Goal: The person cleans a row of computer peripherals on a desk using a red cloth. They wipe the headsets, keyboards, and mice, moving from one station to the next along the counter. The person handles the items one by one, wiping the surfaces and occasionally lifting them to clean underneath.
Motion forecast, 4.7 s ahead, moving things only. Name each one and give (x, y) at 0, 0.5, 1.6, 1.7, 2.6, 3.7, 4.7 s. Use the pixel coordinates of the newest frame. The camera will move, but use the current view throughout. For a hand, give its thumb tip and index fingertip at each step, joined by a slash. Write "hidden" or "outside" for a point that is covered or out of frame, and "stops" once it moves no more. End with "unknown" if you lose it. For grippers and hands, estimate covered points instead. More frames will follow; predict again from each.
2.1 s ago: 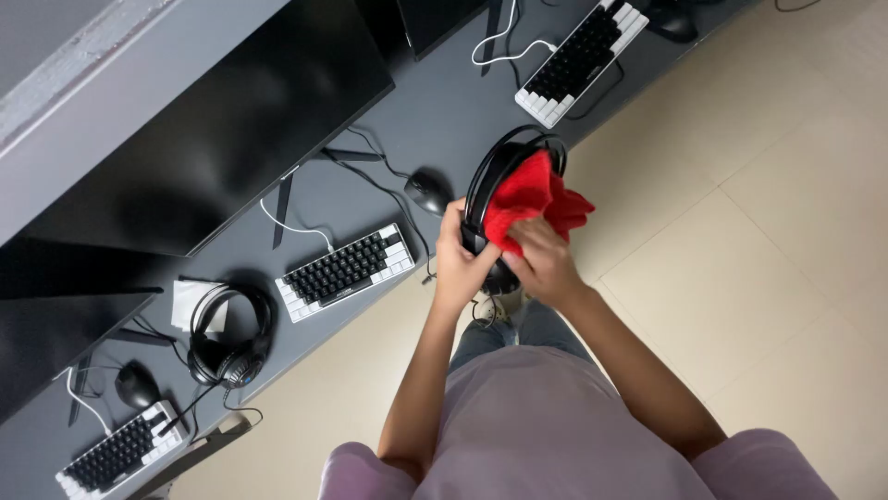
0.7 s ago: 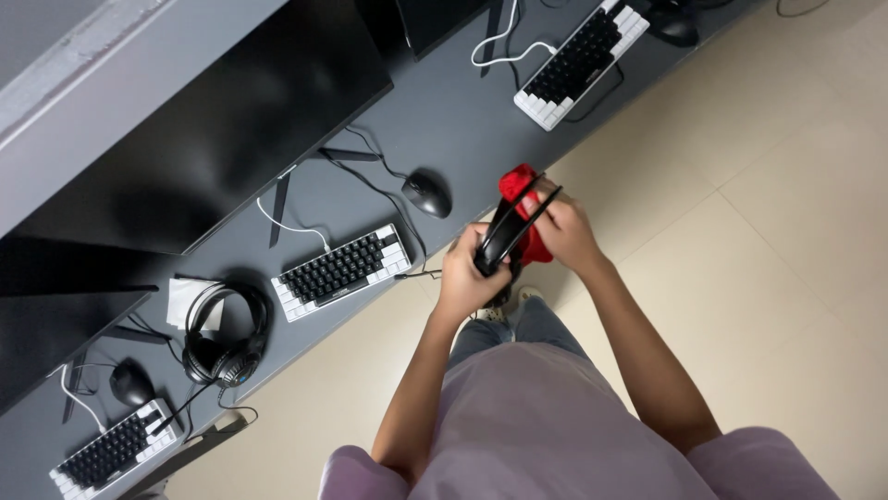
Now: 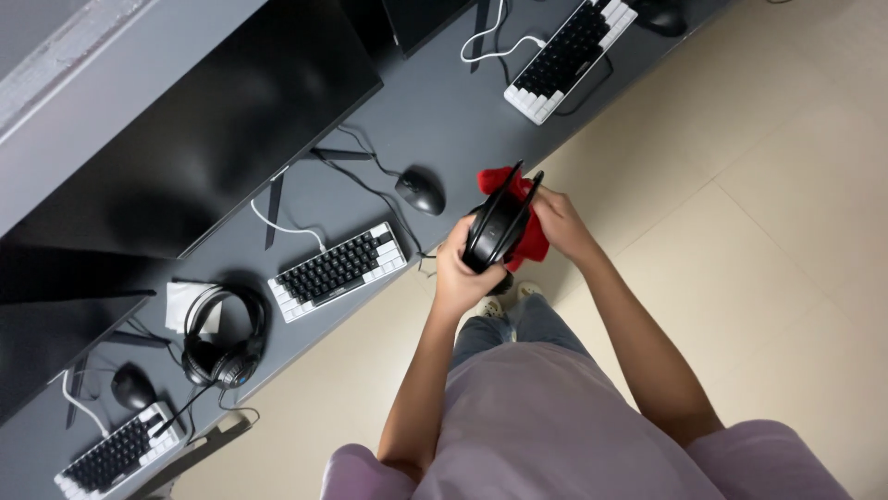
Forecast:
red cloth: (519, 222) (525, 254) (532, 216) (543, 196) (581, 182) (531, 232) (490, 200)
black headset: (499, 225) (492, 202) (504, 194) (507, 184) (470, 179) (561, 115) (561, 115)
black wired mouse: (420, 190) (420, 190) (420, 190) (420, 190) (420, 190) (476, 274) (536, 340)
left hand: (500, 262)/(493, 220) (494, 248)/(478, 197) (522, 214)/(500, 182) (529, 191)/(506, 173) (500, 150)/(448, 150) (490, 234)/(461, 215) (483, 215)/(488, 191)
right hand: (532, 194)/(516, 193) (542, 235)/(524, 227) (542, 171)/(527, 170) (554, 164)/(531, 167) (600, 145)/(573, 150) (581, 225)/(541, 197) (484, 180)/(473, 156)

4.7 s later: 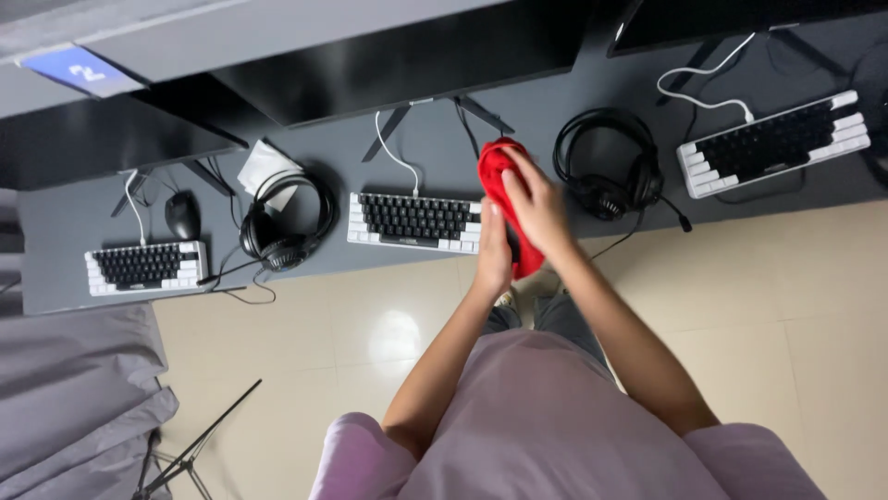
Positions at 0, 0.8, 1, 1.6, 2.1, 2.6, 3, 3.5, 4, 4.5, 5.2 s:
red cloth: (505, 194) (528, 206) (531, 212) (506, 219) (478, 204) (473, 196) (475, 176) (480, 181) (526, 220) (539, 233) (573, 217)
black wired mouse: (511, 239) (508, 186) (509, 196) (487, 256) (437, 271) (419, 195) (422, 190) (432, 187) (490, 180) (481, 178) (451, 151)
left hand: (492, 206)/(506, 189) (476, 186)/(468, 174) (476, 185)/(499, 181) (489, 218)/(493, 214) (473, 253)/(476, 250) (434, 189)/(442, 196) (443, 197)/(453, 204) (435, 190)/(447, 191) (480, 160)/(479, 163) (488, 170)/(467, 154) (547, 243)/(559, 208)
right hand: (508, 173)/(508, 149) (506, 211)/(509, 191) (512, 205)/(510, 201) (511, 194)/(493, 197) (462, 149)/(458, 158) (452, 152)/(451, 160) (430, 99)/(432, 103) (453, 137)/(452, 144) (535, 191)/(529, 190) (549, 216)/(542, 213) (587, 219)/(586, 181)

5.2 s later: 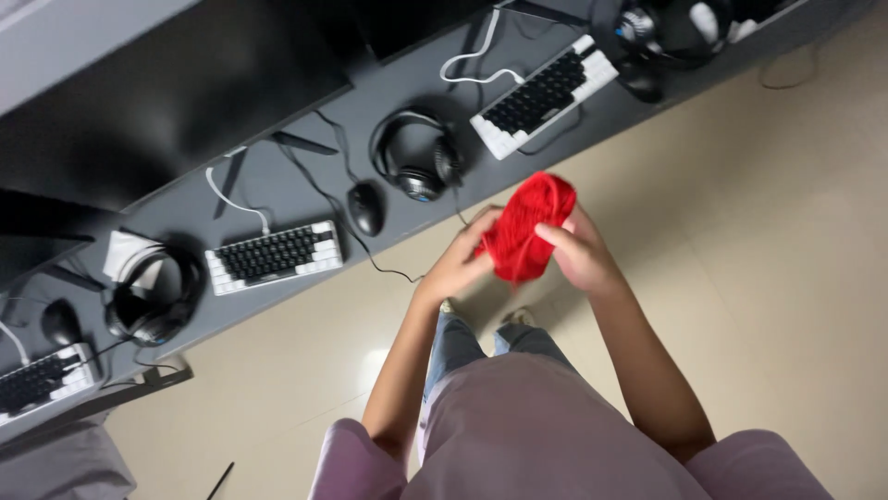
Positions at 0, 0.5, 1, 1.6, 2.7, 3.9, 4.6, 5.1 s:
red cloth: (529, 226) (553, 191) (542, 237) (592, 213) (516, 181) (552, 172) (559, 189) (617, 201)
black and white keyboard: (544, 96) (544, 96) (544, 96) (544, 161) (485, 164) (489, 152) (509, 187) (506, 194)
left hand: (508, 257)/(514, 219) (524, 176)/(533, 172) (501, 153)/(511, 152) (497, 226)/(450, 181) (512, 237)/(454, 176) (482, 251)/(434, 183) (476, 256)/(445, 194) (548, 212)/(534, 143)
right hand: (542, 227)/(533, 188) (568, 192)/(571, 155) (576, 234)/(556, 224) (631, 202)/(588, 176) (487, 170)/(485, 142) (550, 135)/(564, 114) (551, 197)/(563, 169) (652, 188)/(629, 162)

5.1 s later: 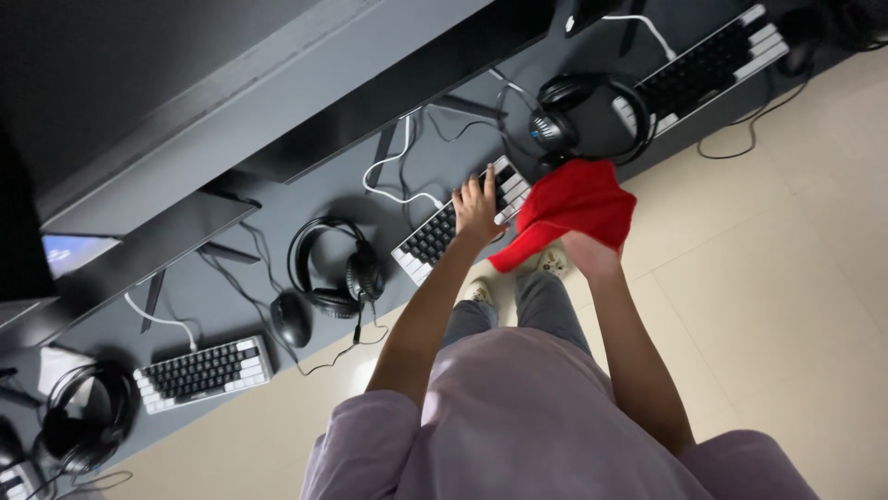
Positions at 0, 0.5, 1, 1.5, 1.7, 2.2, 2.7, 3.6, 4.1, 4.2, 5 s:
red cloth: (573, 211) (531, 192) (474, 201) (484, 207) (491, 207) (456, 231) (490, 243) (553, 204) (602, 196) (579, 187) (462, 169)
black and white keyboard: (459, 221) (473, 210) (465, 213) (436, 226) (442, 225) (417, 227) (429, 240) (461, 241) (458, 218) stops
left hand: (511, 227)/(488, 162) (507, 245)/(487, 160) (498, 246)/(441, 174) (468, 255)/(404, 200) (473, 258)/(409, 200) (446, 266)/(403, 200) (405, 279)/(413, 238) (523, 259)/(504, 187) (511, 222)/(489, 161) (517, 206)/(489, 156) (441, 160)/(433, 149)
right hand: (603, 196)/(579, 173) (536, 197)/(525, 168) (473, 168)/(458, 160) (467, 198)/(460, 175) (478, 200)/(478, 186) (449, 251)/(454, 208) (489, 216)/(477, 211) (574, 190)/(569, 178) (616, 167)/(599, 158) (602, 160)/(584, 153) (431, 101)/(424, 107)

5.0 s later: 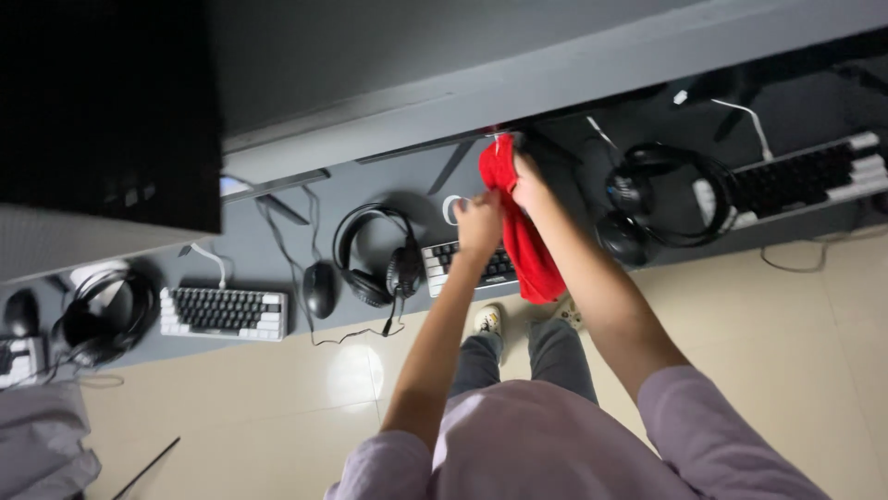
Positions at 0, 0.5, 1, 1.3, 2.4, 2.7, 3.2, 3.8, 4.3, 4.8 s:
red cloth: (516, 217) (498, 232) (496, 273) (500, 285) (491, 278) (508, 266) (656, 298) (578, 223) (549, 227) (549, 273)
left hand: (499, 209)/(495, 194) (454, 203)/(457, 191) (499, 185)/(502, 186) (487, 186)/(493, 183) (431, 199)/(430, 199) (435, 214)/(421, 199) (536, 203)/(547, 204) (523, 207)/(533, 207) (504, 223)/(506, 218) (504, 212)/(508, 211)
right hand: (509, 142)/(500, 145) (501, 175)/(489, 176) (494, 238)/(487, 231) (491, 243)/(489, 238) (478, 236)/(488, 230) (539, 227)/(529, 219) (738, 302)/(681, 260) (585, 149)/(558, 156) (513, 151)/(505, 152) (522, 225)/(516, 218)

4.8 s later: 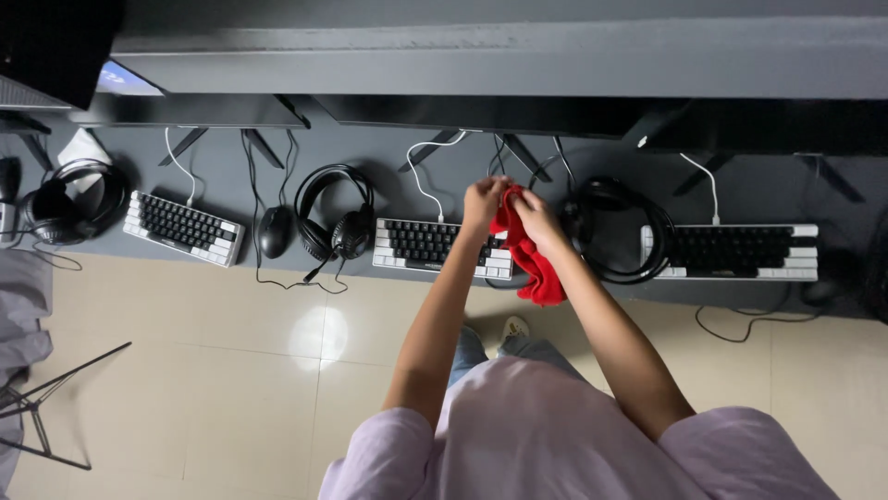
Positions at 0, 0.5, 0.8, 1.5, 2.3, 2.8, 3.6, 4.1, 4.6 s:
red cloth: (527, 247) (526, 258) (520, 258) (507, 255) (523, 245) (487, 243) (504, 247) (517, 249) (502, 268)
black wired mouse: hidden hidden hidden hidden (495, 258) (478, 228) (500, 223) (502, 232) (482, 250)
left hand: (501, 180)/(504, 183) (459, 150)/(467, 150) (504, 197)/(513, 196) (463, 189)/(481, 183) (510, 249)/(500, 237) (457, 216)/(485, 208) (463, 222)/(495, 202) (487, 210)/(459, 191) (468, 227)/(481, 231)
right hand: (515, 196)/(510, 190) (528, 222)/(523, 217) (522, 223)/(515, 216) (514, 253)/(514, 214) (526, 222)/(519, 212) (486, 277)/(490, 261) (489, 227)/(520, 205) (512, 228)/(496, 218) (499, 244)/(496, 248)

